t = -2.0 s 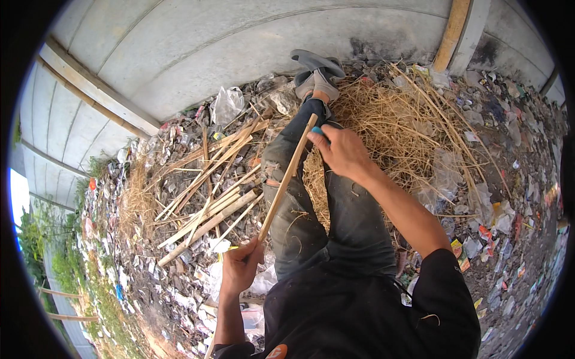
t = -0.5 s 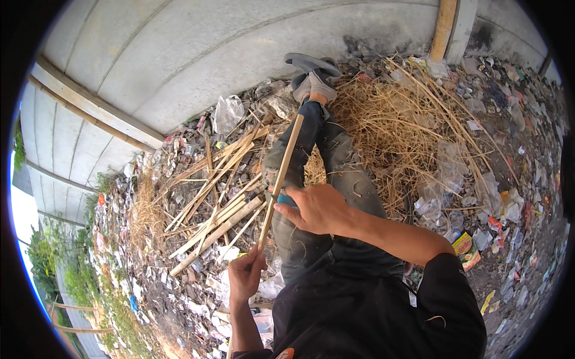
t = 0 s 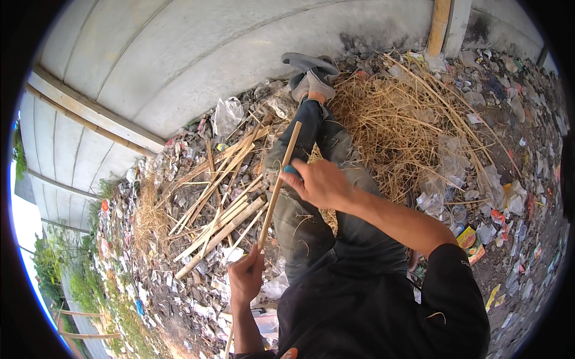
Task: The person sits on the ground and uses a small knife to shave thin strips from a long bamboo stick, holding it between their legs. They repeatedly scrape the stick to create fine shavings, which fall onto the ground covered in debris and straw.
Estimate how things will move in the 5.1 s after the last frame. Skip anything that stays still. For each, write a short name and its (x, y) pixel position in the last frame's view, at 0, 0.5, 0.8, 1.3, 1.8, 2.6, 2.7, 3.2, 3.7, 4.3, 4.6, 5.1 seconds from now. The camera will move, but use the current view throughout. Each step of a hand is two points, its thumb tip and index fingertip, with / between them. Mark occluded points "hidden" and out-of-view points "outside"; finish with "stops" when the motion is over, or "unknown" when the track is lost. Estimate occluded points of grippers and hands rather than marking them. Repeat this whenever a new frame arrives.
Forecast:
long thin bamboo stick: (268, 222) (267, 223) (263, 234) (272, 216) (272, 213) (268, 216) (270, 222) (270, 223) (277, 226) (279, 230) (283, 248) (282, 237)
small blue utility knife: (291, 171) (298, 143) (338, 106) (303, 145) (281, 221) (279, 190) (289, 151) (312, 142) (298, 172) (310, 143) (350, 95) (308, 188)
left hand: (261, 255)/(258, 244) (260, 256)/(257, 245) (255, 266)/(255, 259) (263, 258)/(272, 252) (262, 253)/(275, 250) (261, 249)/(273, 246) (263, 256)/(275, 253) (260, 257)/(274, 255) (268, 258)/(280, 256) (268, 260)/(280, 258) (268, 275)/(279, 274) (273, 268)/(282, 262)
right hand: (284, 178)/(299, 175) (291, 149)/(310, 150) (325, 103)/(335, 115) (282, 157)/(298, 165) (277, 222)/(293, 211) (276, 185)/(295, 178) (290, 154)/(306, 150) (297, 145)/(318, 151) (292, 181)/(310, 177) (302, 153)/(320, 151) (335, 103)/(347, 112) (304, 187)/(322, 185)

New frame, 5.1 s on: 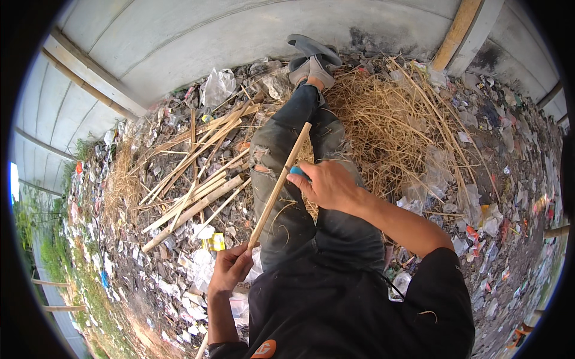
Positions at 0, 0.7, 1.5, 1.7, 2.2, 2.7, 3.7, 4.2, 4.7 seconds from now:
long thin bamboo stick: (262, 221) (273, 209) (261, 210) (263, 212) (263, 213) (265, 214) (263, 214) (268, 206) (262, 216)
small blue utility knife: (298, 172) (328, 139) (327, 149) (328, 147) hidden hidden (297, 169) (320, 160) (317, 151)
left hand: (250, 252)/(259, 247) (251, 241)/(264, 242) (234, 244)/(232, 237) (236, 246)/(236, 238) (242, 242)/(242, 236) (244, 243)/(244, 237) (239, 245)/(242, 234) (250, 239)/(246, 229) (226, 272)/(220, 268)
right hand: (295, 170)/(312, 172) (312, 140)/(308, 150) (327, 150)/(331, 157) (326, 146)/(334, 155) (310, 157)/(317, 166) (306, 163)/(310, 174) (291, 180)/(299, 178) (302, 160)/(313, 162) (308, 150)/(316, 154)

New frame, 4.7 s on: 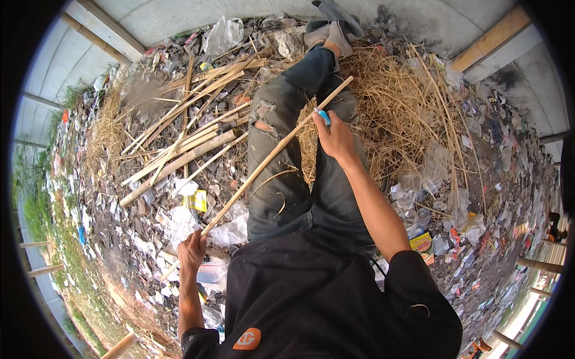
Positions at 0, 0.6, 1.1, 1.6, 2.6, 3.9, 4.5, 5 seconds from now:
long thin bamboo stick: (252, 178) (254, 176) (255, 175) (255, 176) (262, 168) (264, 168) (269, 168) (271, 168)
small blue utility knife: (324, 118) (317, 132) (311, 145) (311, 132) (316, 135) (316, 140) (317, 150) (354, 114)
left hand: (206, 235)/(200, 230) (207, 233)/(200, 237) (209, 235)/(202, 239) (206, 233)/(199, 234) (212, 220)/(206, 222) (216, 224)/(209, 231) (217, 223)/(209, 229) (220, 226)/(212, 233)
right hand: (316, 115)/(323, 121) (316, 115)/(316, 125) (304, 127)/(310, 149) (297, 137)/(309, 131) (302, 160)/(312, 144) (309, 123)/(316, 144) (305, 136)/(320, 154) (341, 118)/(351, 124)

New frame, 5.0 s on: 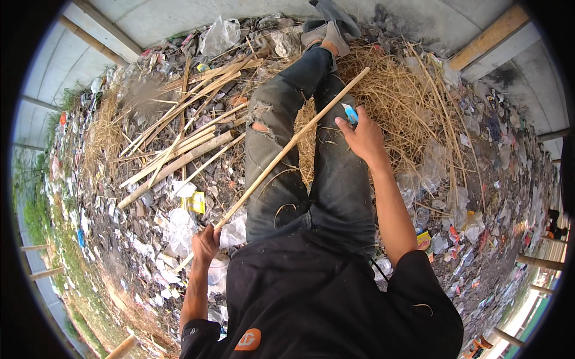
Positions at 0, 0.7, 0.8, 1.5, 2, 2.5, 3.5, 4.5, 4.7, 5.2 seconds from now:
long thin bamboo stick: (269, 169) (266, 170) (266, 171) (274, 157) (272, 159) (301, 163) (298, 183) (322, 180) (318, 152) (257, 135)
small blue utility knife: (350, 114) (353, 114) (353, 113) (355, 113) (316, 125) (348, 112) (305, 204) (375, 114) (392, 91) (302, 102)
left hand: (218, 228)/(211, 235) (220, 227)/(212, 233) (221, 229)/(212, 235) (220, 225)/(217, 233) (220, 213)/(220, 227) (270, 206)/(283, 189) (293, 213)/(287, 190) (301, 238)/(295, 218) (305, 213)/(296, 190) (259, 147)/(268, 102)
right hand: (338, 118)/(348, 124) (310, 121)/(311, 134) (302, 131)/(306, 144) (336, 109)/(338, 113) (298, 123)/(304, 131) (336, 101)/(335, 118) (305, 199)/(322, 196) (404, 98)/(390, 112) (380, 83)/(367, 97) (271, 111)/(298, 113)

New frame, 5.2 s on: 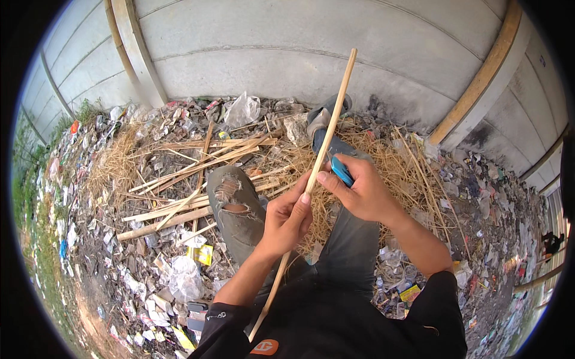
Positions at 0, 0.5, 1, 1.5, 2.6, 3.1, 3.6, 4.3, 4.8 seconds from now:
long thin bamboo stick: (308, 189) (300, 151) (334, 157) (310, 150) (312, 130) (325, 160) (322, 158) (313, 164) (315, 161)
small blue utility knife: (341, 171) (326, 120) (395, 82) (327, 145) (349, 112) (378, 112) (405, 110) (362, 123) (368, 121)
left hand: (311, 196)/(315, 171) (305, 128)/(311, 116) (321, 171)/(326, 160) (312, 160)/(307, 149) (321, 131)/(317, 119) (323, 170)/(320, 160) (320, 169)/(321, 158) (316, 170)/(313, 161) (316, 170)/(315, 165)
right hand: (328, 174)/(335, 178) (312, 126)/(334, 133) (384, 80)/(390, 100) (324, 142)/(333, 154) (345, 112)/(351, 127) (367, 112)/(370, 128) (404, 106)/(404, 124) (353, 121)/(362, 138) (366, 122)/(371, 138)

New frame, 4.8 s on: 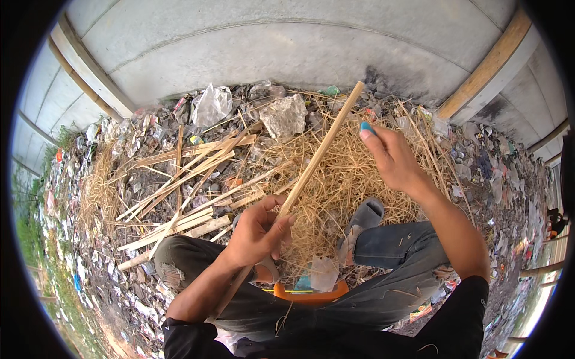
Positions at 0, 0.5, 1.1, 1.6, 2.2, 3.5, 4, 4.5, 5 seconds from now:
long thin bamboo stick: (290, 201) (291, 204) (291, 209) (294, 199) (301, 198) (298, 217) (287, 210) (281, 204) (292, 208)
small blue utility knife: (367, 128) (328, 160) (320, 176) (312, 191) (370, 102) hidden (307, 194) (389, 115) (305, 211)
left hand: (291, 220)/(292, 204) (291, 222)/(291, 202) (294, 219)/(295, 203) (293, 203)/(301, 190) (301, 206)/(310, 197) (288, 236)/(299, 215) (280, 215)/(295, 203) (268, 219)/(288, 206) (283, 219)/(295, 203)
right hand: (364, 135)/(373, 153) (320, 163)/(341, 175) (409, 104)/(410, 129) (305, 198)/(327, 198) (363, 100)/(371, 119) (410, 95)/(417, 121) (300, 194)/(325, 202) (381, 115)/(384, 135) (301, 215)/(320, 213)

